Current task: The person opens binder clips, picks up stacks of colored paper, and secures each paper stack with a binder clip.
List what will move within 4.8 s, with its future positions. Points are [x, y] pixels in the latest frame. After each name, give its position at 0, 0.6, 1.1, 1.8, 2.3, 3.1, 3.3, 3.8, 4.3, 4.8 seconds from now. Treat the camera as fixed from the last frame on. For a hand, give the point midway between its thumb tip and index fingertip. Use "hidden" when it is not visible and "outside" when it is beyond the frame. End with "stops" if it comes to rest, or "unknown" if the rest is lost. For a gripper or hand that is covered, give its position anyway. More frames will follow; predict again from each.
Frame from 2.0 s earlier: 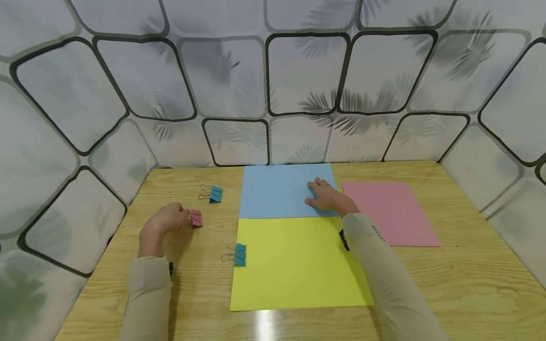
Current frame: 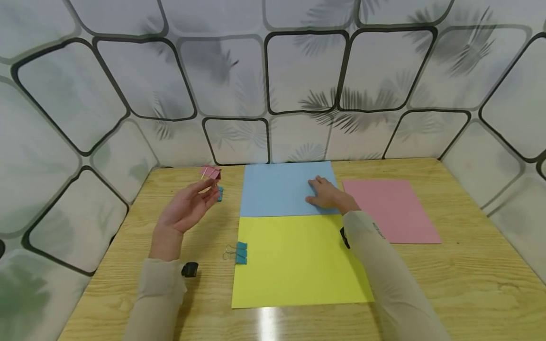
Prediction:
pink binder clip: [211, 173] [202, 173] [203, 175] [207, 175] [204, 174] [206, 177] [206, 177] [209, 179] [208, 179] [199, 177]
light blue paper stack: [288, 189] [288, 189] [288, 189] [288, 189] [288, 190] [289, 189] [289, 187] [293, 185] [295, 179] [315, 166]
left hand: [209, 180] [209, 182] [207, 184] [209, 183] [206, 183] [208, 184] [209, 185] [210, 186] [208, 186] [200, 185]

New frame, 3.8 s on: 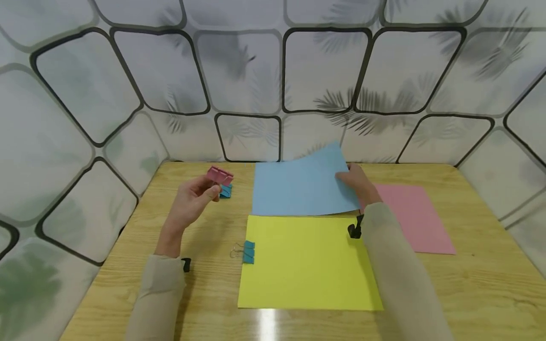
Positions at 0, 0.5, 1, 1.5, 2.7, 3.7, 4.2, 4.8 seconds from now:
pink binder clip: [220, 176] [219, 177] [211, 174] [231, 187] [244, 200] [245, 204] [247, 201] [243, 190]
light blue paper stack: [304, 186] [307, 180] [329, 168] [330, 181] [331, 195] [325, 201] [324, 198] [320, 191]
left hand: [221, 184] [219, 184] [211, 183] [225, 197] [228, 209] [233, 212] [231, 205] [233, 192]
right hand: [340, 171] [343, 165] [375, 170] [382, 172] [378, 177] [373, 181] stops

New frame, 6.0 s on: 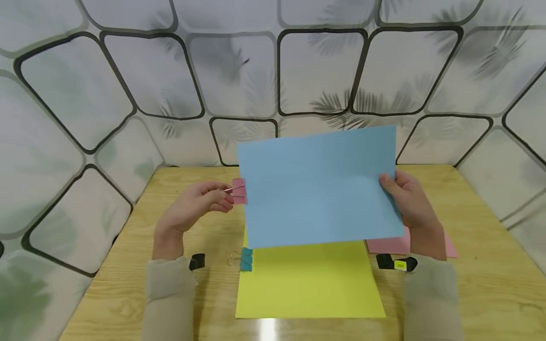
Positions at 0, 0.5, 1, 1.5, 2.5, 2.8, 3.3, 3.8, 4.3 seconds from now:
pink binder clip: [239, 191] [240, 177] [247, 180] [244, 179] [248, 181] [249, 182] [249, 179] [245, 173] [240, 169]
light blue paper stack: [321, 188] [322, 180] [323, 183] [325, 181] [325, 181] [324, 182] [322, 180] [320, 177] [312, 175]
left hand: [230, 192] [230, 175] [236, 179] [234, 178] [238, 180] [239, 182] [238, 176] [245, 170] [242, 170]

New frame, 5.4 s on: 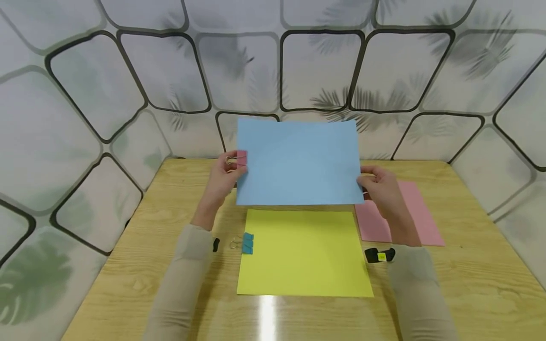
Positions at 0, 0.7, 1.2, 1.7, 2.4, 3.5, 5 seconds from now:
pink binder clip: [242, 158] [248, 161] [251, 163] [252, 166] [255, 168] [257, 171] [256, 178]
light blue paper stack: [299, 163] [300, 168] [300, 171] [299, 175] [300, 177] [299, 182] [300, 184]
left hand: [243, 160] [248, 162] [251, 166] [253, 168] [256, 170] [257, 172] [251, 177]
right hand: [356, 173] [353, 177] [351, 179] [349, 181] [347, 184] stops

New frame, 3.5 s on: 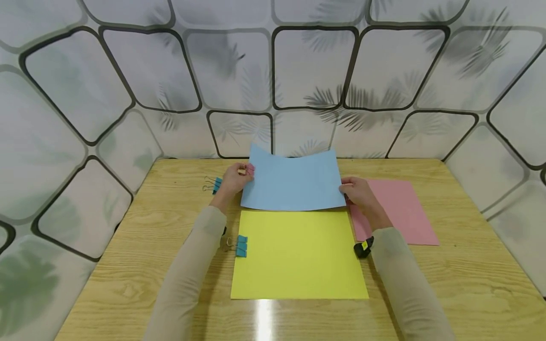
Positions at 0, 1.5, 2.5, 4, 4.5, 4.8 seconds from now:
left hand: [250, 172] [244, 178] [238, 176] [232, 178] stops
right hand: [339, 183] [340, 186] [346, 187] [327, 197] [347, 192] [368, 190]

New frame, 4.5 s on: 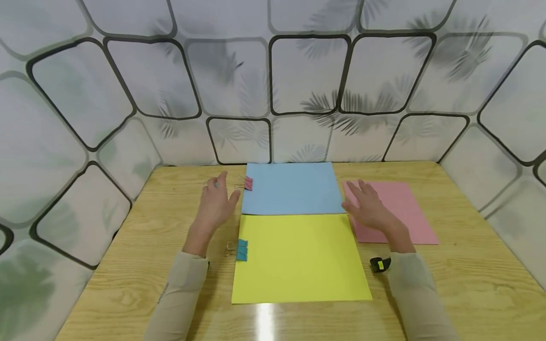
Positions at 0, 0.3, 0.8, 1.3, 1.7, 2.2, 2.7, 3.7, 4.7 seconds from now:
teal binder clip: [218, 187] [218, 187] [218, 187] [218, 187] [218, 187] [219, 191] [219, 192] [213, 165] [212, 164]
left hand: [231, 181] [231, 181] [230, 182] [218, 180] [209, 178] [206, 184] [209, 182] [200, 172] [203, 170]
right hand: [346, 193] [366, 191] [384, 201] [383, 208] [384, 208] [384, 208] [384, 208] [383, 208] [398, 206]

